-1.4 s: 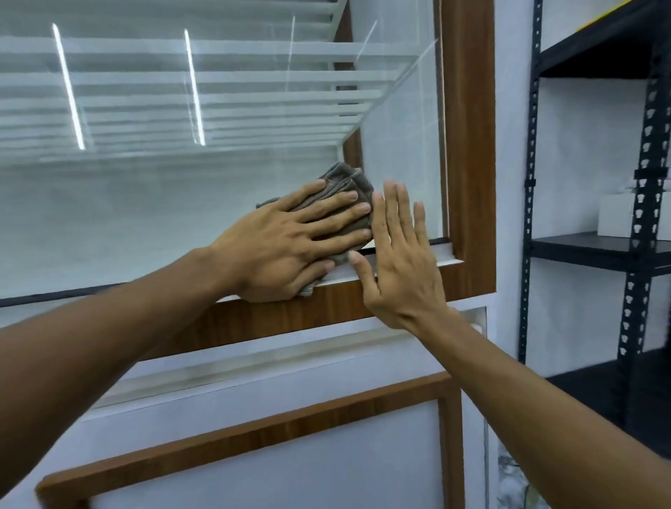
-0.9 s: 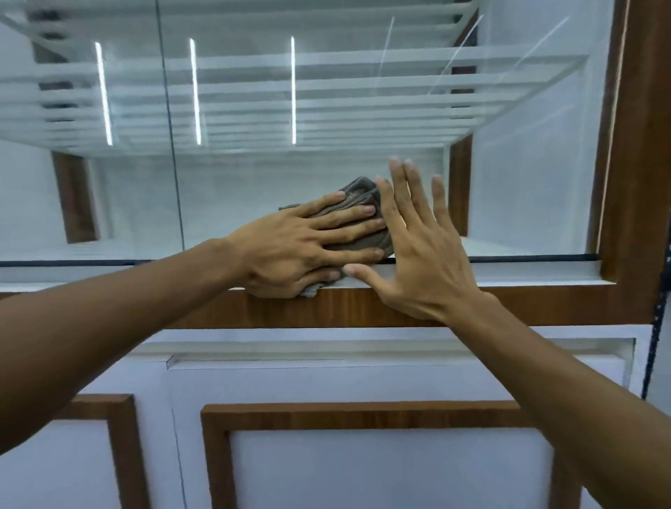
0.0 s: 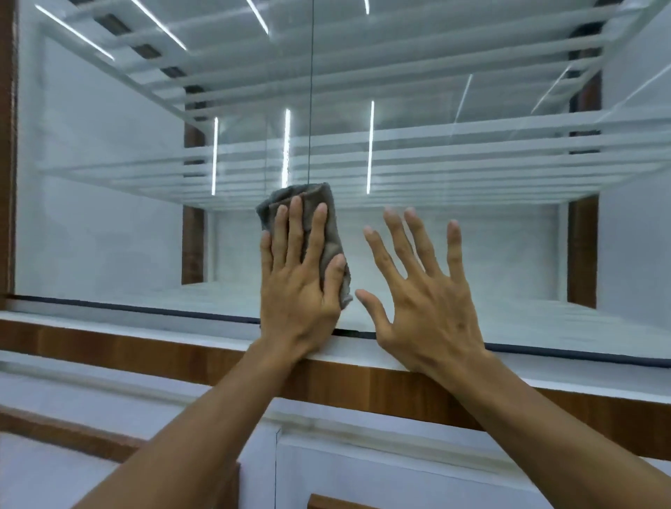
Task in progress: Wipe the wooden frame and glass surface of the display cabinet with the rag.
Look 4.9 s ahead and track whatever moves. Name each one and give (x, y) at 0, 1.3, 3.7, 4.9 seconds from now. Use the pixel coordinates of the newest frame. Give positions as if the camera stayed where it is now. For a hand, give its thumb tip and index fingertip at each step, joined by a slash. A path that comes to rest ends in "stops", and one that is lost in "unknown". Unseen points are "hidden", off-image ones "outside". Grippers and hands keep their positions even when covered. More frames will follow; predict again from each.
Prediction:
gray rag: (304, 231) outside outside (621, 17)
left hand: (337, 259)/(315, 209) outside outside (614, 42)/(611, 16)
right hand: (365, 283)/(378, 222) outside outside (601, 66)/(598, 53)

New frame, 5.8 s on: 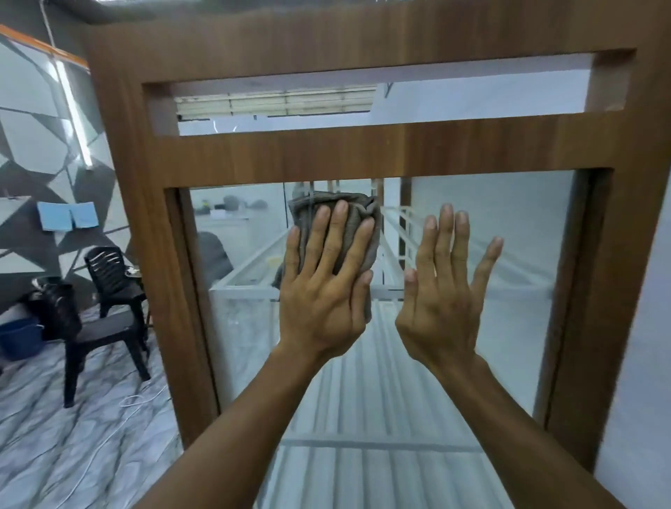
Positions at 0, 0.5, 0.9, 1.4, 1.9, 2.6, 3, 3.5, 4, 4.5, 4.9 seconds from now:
gray rag: (331, 236) (225, 254) (304, 235) (429, 261) (526, 248) (288, 271) (234, 281) (275, 288) (392, 276) (518, 295) (385, 340)
left hand: (363, 265)/(359, 216) (257, 270)/(225, 230) (349, 256)/(321, 208) (452, 304)/(464, 254) (559, 299)/(575, 245) (319, 302)/(314, 257) (270, 302)/(247, 257) (306, 323)/(296, 274) (422, 313)/(421, 257) (548, 341)/(577, 295) (416, 371)/(427, 324)
right hand: (417, 261)/(439, 215) (331, 269)/(341, 224) (397, 276)/(403, 233) (493, 290)/(505, 250) (565, 332)/(598, 291) (349, 302)/(359, 258) (339, 304)/(349, 260) (358, 322)/(360, 277) (468, 336)/(494, 288) (518, 407)/(559, 360) (412, 393)/(435, 342)

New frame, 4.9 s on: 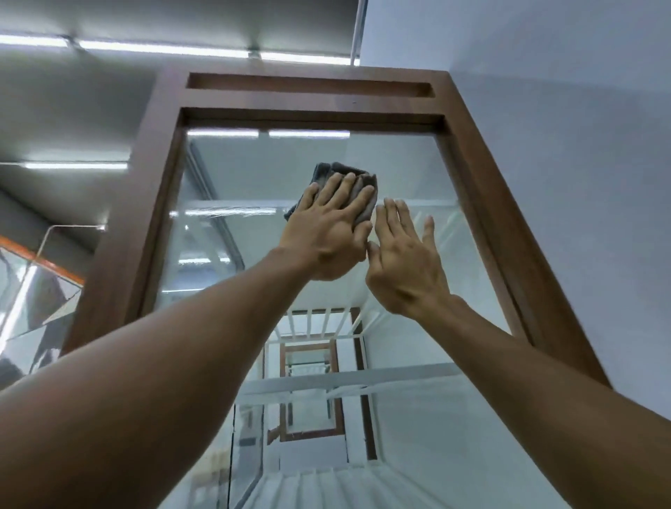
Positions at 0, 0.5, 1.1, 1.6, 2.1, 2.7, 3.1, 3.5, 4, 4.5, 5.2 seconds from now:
gray rag: (338, 193) (196, 217) (316, 240) (406, 199) (401, 228) (193, 249) (234, 250) (311, 248) (422, 230) (420, 275) (186, 293)
left hand: (368, 216)/(368, 179) (233, 233)/(214, 190) (345, 266)/(344, 218) (440, 222)/(436, 183) (426, 257)/(431, 218) (228, 269)/(214, 219) (271, 266)/(257, 219) (345, 270)/(336, 223) (464, 256)/(453, 212) (447, 313)/(452, 264) (224, 311)/(209, 256)
right hand: (370, 240)/(379, 201) (310, 246)/(317, 201) (390, 250)/(393, 210) (461, 268)/(473, 226) (455, 287)/(471, 241) (301, 285)/(312, 231) (307, 297)/(307, 243) (387, 296)/(381, 246) (461, 315)/(470, 266) (468, 347)/(478, 294) (280, 327)/(293, 267)

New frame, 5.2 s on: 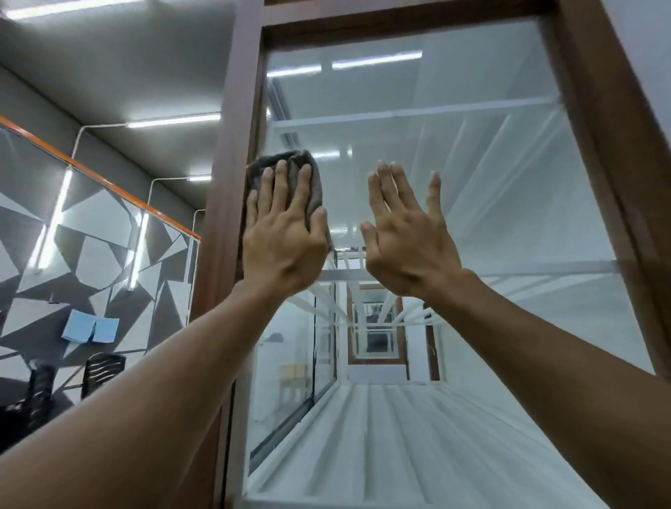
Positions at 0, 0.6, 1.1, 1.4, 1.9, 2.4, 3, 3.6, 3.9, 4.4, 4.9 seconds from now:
gray rag: (285, 193) (407, 229) (508, 195) (569, 212) (413, 233) (284, 272) (412, 267) (581, 251) (565, 284) (331, 296) (322, 350)
left hand: (317, 207)/(300, 162) (435, 269)/(438, 214) (558, 227)/(548, 172) (624, 257)/(630, 204) (445, 271)/(442, 217) (323, 299)/(302, 245) (443, 311)/(441, 253) (642, 296)/(630, 236) (602, 344)/(611, 282) (362, 334)/(354, 275) (360, 397)/(351, 329)
right hand: (365, 222)/(374, 170) (505, 245)/(509, 194) (584, 252)/(602, 203) (625, 280)/(640, 225) (487, 279)/(497, 223) (360, 295)/(362, 243) (531, 295)/(530, 244) (652, 344)/(662, 285) (616, 359)/(644, 301) (388, 338)/(395, 282) (391, 373)/(385, 314)

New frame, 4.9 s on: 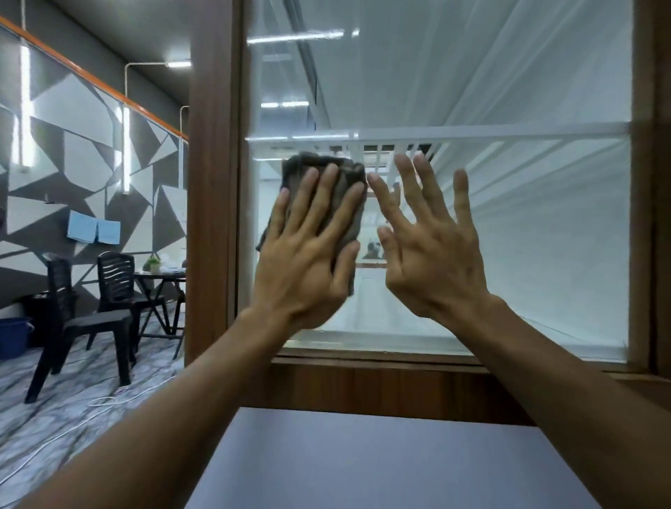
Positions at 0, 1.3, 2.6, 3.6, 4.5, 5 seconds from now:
gray rag: (320, 202) (566, 216) (505, 224) (567, 320) (267, 282) (283, 270)
left hand: (354, 244)/(349, 184) (588, 277)/(615, 219) (526, 290)/(555, 229) (587, 384)/(625, 362) (293, 326)/(294, 270) (331, 311)/(315, 253)
right hand: (384, 224)/(383, 169) (608, 300)/(658, 243) (554, 271)/(582, 216) (587, 372)/(642, 320) (311, 342)/(329, 277) (353, 311)/(355, 245)

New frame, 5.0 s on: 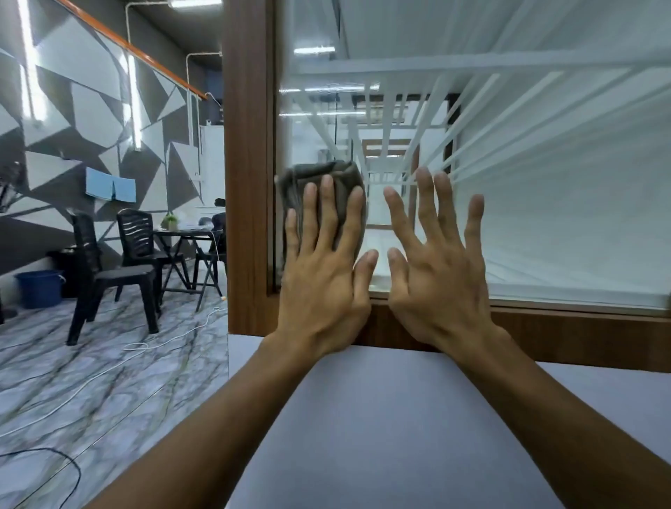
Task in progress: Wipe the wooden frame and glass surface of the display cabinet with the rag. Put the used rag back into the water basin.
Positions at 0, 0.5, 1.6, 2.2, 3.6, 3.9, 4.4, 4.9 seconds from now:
gray rag: (322, 208) (351, 224) outside outside (214, 226) (242, 221) (277, 217) (299, 214)
left hand: (369, 249)/(355, 190) (360, 249)/(359, 218) outside outside (214, 225)/(212, 229) (241, 220)/(241, 223) (276, 216)/(277, 218) (297, 214)/(300, 214)
right hand: (391, 250)/(396, 182) (387, 277)/(395, 210) (30, 321)/(31, 336) (57, 266)/(59, 286) (233, 226)/(234, 232) (254, 225)/(254, 230) (283, 220)/(284, 223) (299, 217)/(297, 218)

